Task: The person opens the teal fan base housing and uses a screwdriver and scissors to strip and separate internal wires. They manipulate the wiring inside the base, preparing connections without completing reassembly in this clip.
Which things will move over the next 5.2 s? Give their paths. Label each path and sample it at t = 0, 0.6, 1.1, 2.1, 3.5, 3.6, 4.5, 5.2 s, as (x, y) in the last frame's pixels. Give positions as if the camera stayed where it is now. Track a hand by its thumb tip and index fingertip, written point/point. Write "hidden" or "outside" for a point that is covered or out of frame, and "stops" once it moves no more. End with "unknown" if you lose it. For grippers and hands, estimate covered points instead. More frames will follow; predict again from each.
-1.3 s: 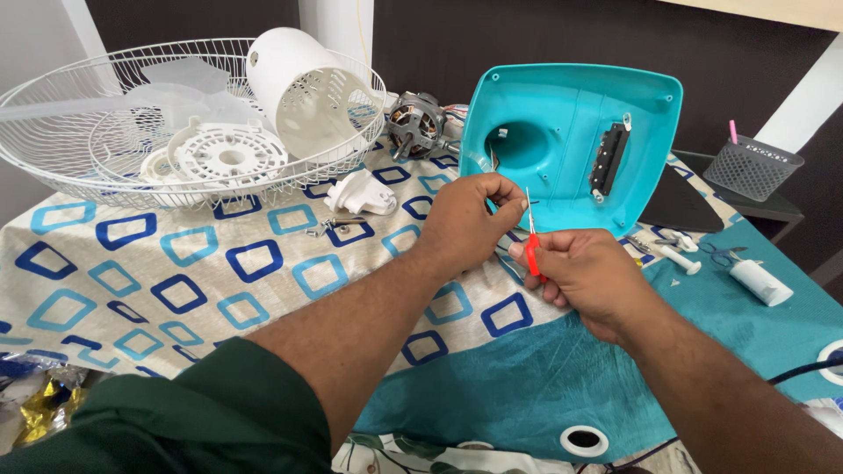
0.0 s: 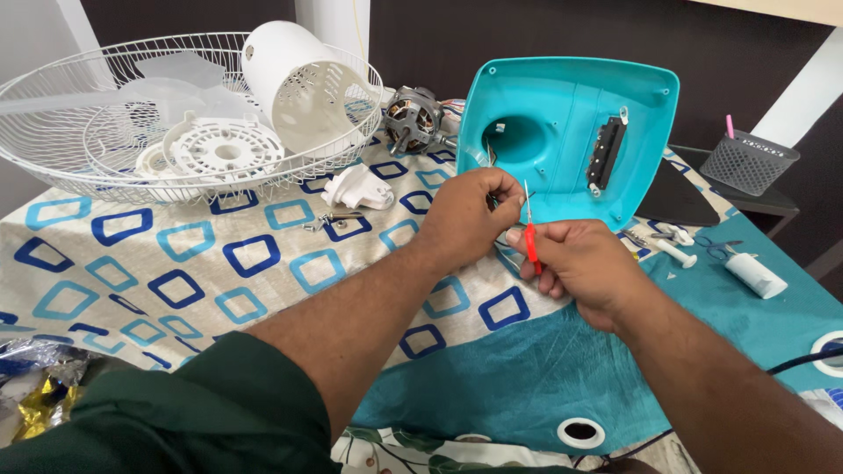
red-handled scissors: (529, 230) (534, 228) (534, 229) (526, 233) (562, 266) (557, 272) (561, 276) (578, 265)
thin fan wires: (507, 191) (498, 179) (500, 181) (500, 187) (478, 180) (483, 189) (483, 202) (488, 216)
left hand: (520, 200)/(516, 203) (508, 184)/(507, 192) (514, 190)/(510, 199) (513, 197)/(501, 198) (472, 160)/(471, 150) (484, 173)/(487, 181) (488, 216)/(486, 212) (505, 250)/(501, 258)
right hand: (521, 236)/(515, 254) (520, 236)/(523, 259) (521, 235)/(526, 258) (511, 233)/(515, 262) (548, 273)/(552, 299) (542, 279)/(545, 303) (552, 300)/(559, 276) (566, 288)/(566, 266)

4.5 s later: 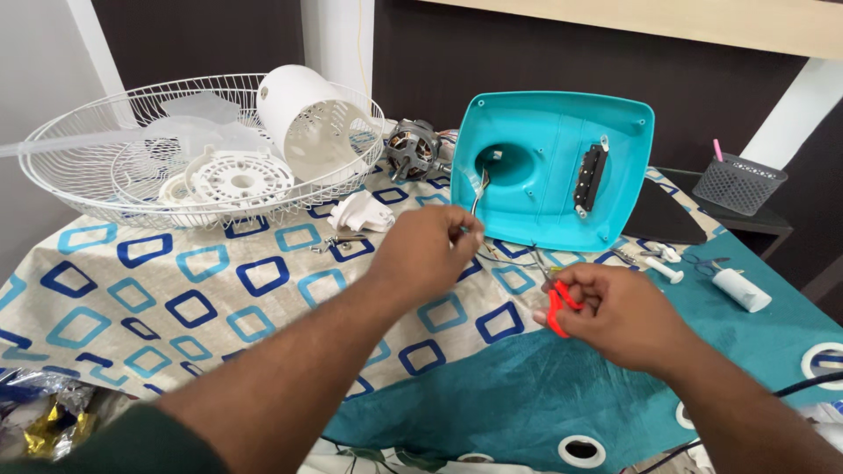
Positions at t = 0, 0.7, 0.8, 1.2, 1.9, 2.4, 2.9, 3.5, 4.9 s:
red-handled scissors: (553, 292) (569, 282) (580, 268) (581, 262) (581, 261) (571, 248) (532, 251) stops
thin fan wires: (476, 224) (480, 237) (484, 237) (478, 214) (483, 208) (490, 204) stops
left hand: (481, 236)/(479, 233) (497, 268)/(494, 276) (497, 251)/(499, 253) (464, 235)/(466, 231) (497, 211)/(492, 210) (503, 206)/(501, 209) (502, 203)/(499, 211) (509, 212)/(509, 216) (513, 213)/(511, 215)
right hand: (545, 315)/(552, 292) (558, 304)/(558, 283) (562, 288)/(560, 278) (567, 275)/(561, 276) (567, 274)/(561, 275) (556, 252)/(557, 273) (522, 243)/(517, 267) (518, 249)/(527, 273) (520, 249)/(528, 273)

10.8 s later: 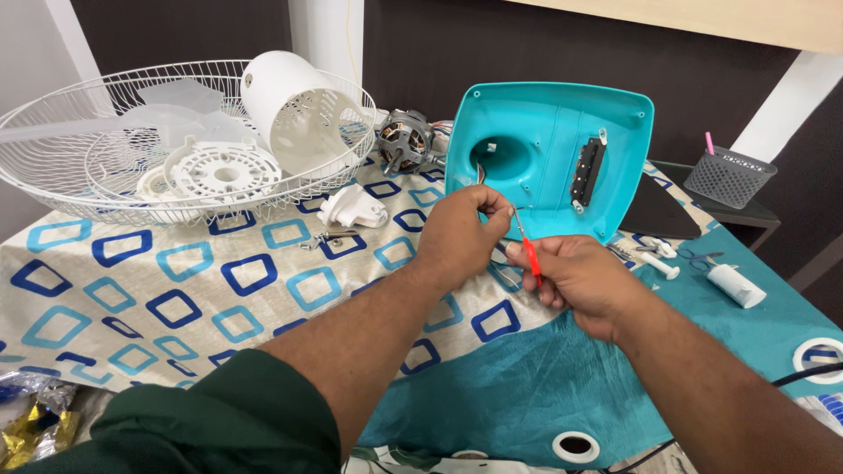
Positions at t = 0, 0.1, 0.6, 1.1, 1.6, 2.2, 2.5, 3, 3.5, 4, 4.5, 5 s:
right hand: (514, 248)/(524, 270) (515, 247)/(524, 271) (520, 242)/(519, 264) (514, 248)/(525, 271) (519, 241)/(517, 264) (515, 239)/(515, 261) (513, 230)/(516, 257) (510, 251)/(533, 254) (526, 261)/(549, 242) (517, 259)/(530, 263) (517, 259)/(527, 265) (524, 257)/(529, 256)

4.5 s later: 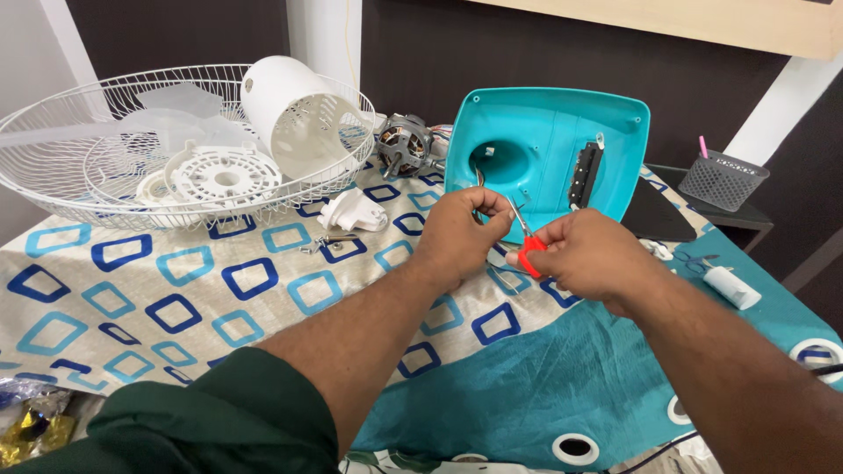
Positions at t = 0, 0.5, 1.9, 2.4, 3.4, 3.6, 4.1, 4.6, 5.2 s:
red-handled scissors: (528, 240) (531, 235) (535, 238) (528, 248) (621, 260) (657, 274) (670, 269) (646, 272) (637, 273)
right hand: (516, 262)/(526, 267) (523, 259)/(528, 258) (520, 249)/(517, 261) (514, 253)/(530, 278) (604, 270)/(638, 260) (635, 289)/(674, 287) (647, 285)/(694, 281) (637, 281)/(657, 277) (641, 275)/(650, 276)

